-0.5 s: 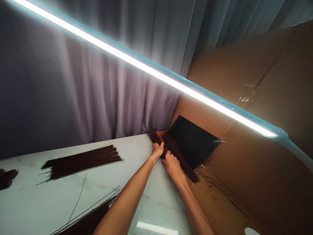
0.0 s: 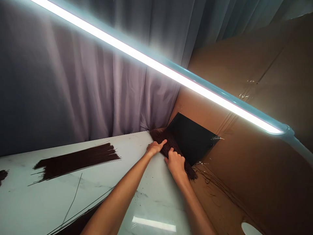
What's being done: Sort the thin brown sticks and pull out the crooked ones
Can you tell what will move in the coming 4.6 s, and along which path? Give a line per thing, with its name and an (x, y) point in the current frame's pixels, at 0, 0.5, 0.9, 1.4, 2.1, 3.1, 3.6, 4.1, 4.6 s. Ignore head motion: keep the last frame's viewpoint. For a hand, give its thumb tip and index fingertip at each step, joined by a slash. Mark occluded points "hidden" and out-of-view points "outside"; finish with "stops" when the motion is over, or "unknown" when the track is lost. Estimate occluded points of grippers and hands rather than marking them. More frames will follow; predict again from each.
bundle of thin brown sticks: (166, 151) (160, 152) (161, 152) (162, 157) stops
right hand: (168, 158)/(171, 149) (159, 156)/(163, 154) (159, 159)/(165, 155) (179, 159)/(179, 159) (172, 155)/(178, 155) (171, 157)/(173, 150) (178, 148)/(180, 152) (106, 208)/(106, 201) outside

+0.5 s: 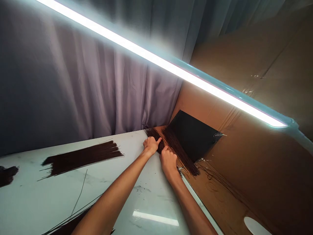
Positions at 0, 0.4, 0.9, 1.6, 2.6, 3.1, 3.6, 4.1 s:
bundle of thin brown sticks: (162, 149) (164, 150) (165, 154) stops
right hand: (162, 153)/(165, 151) (162, 156)/(167, 152) (181, 156)/(181, 156) (174, 152)/(181, 152) (174, 154)/(176, 147) (181, 145)/(182, 149) (111, 202)/(112, 195) outside

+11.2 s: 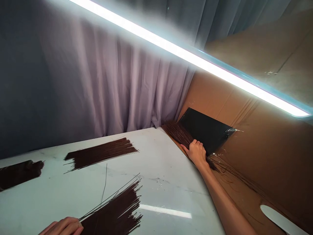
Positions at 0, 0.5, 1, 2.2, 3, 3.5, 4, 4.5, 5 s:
few crooked brown sticks: (104, 187) (104, 187) (104, 187) (104, 187) (134, 175) (120, 186) (112, 191) (113, 185) (112, 188)
right hand: (182, 144)/(193, 144) (180, 145)/(197, 138) (148, 170)/(148, 166) (120, 189)/(114, 189) (137, 180)/(134, 180) (130, 197)/(122, 193) (123, 207)/(114, 199) (124, 202)/(117, 195) (122, 198)/(118, 200)

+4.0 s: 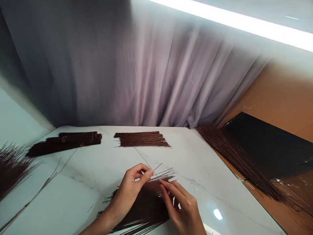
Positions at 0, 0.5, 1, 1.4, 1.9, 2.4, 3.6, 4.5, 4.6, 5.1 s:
left hand: (155, 169)/(151, 178) (159, 166)/(154, 177) (158, 167)/(154, 179) (160, 170)/(157, 183) (157, 171)/(153, 183) (157, 172)/(153, 185) (155, 168)/(152, 180) (152, 173)/(149, 180) (153, 175)/(151, 182) (153, 169)/(150, 176)
right hand: (164, 189)/(157, 180) (165, 186)/(159, 178) (165, 182)/(159, 182) (169, 180)/(164, 183) (166, 169)/(161, 174) (164, 166)/(160, 170) (162, 176)/(159, 182) (176, 170)/(173, 173) (172, 170)/(163, 164) (168, 165)/(159, 164)

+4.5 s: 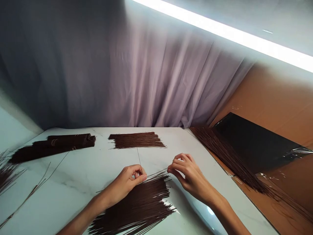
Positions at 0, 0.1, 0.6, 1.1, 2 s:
few crooked brown sticks: (144, 176) (144, 176) (149, 170) (150, 165) (207, 173)
left hand: (148, 174)/(145, 181) (149, 176)/(147, 183) (149, 170)/(146, 178) (153, 159)/(151, 165) unknown
right hand: (171, 170)/(169, 173) (167, 170)/(158, 165) (164, 165)/(155, 165) (145, 179)/(143, 180) (208, 169)/(212, 175)

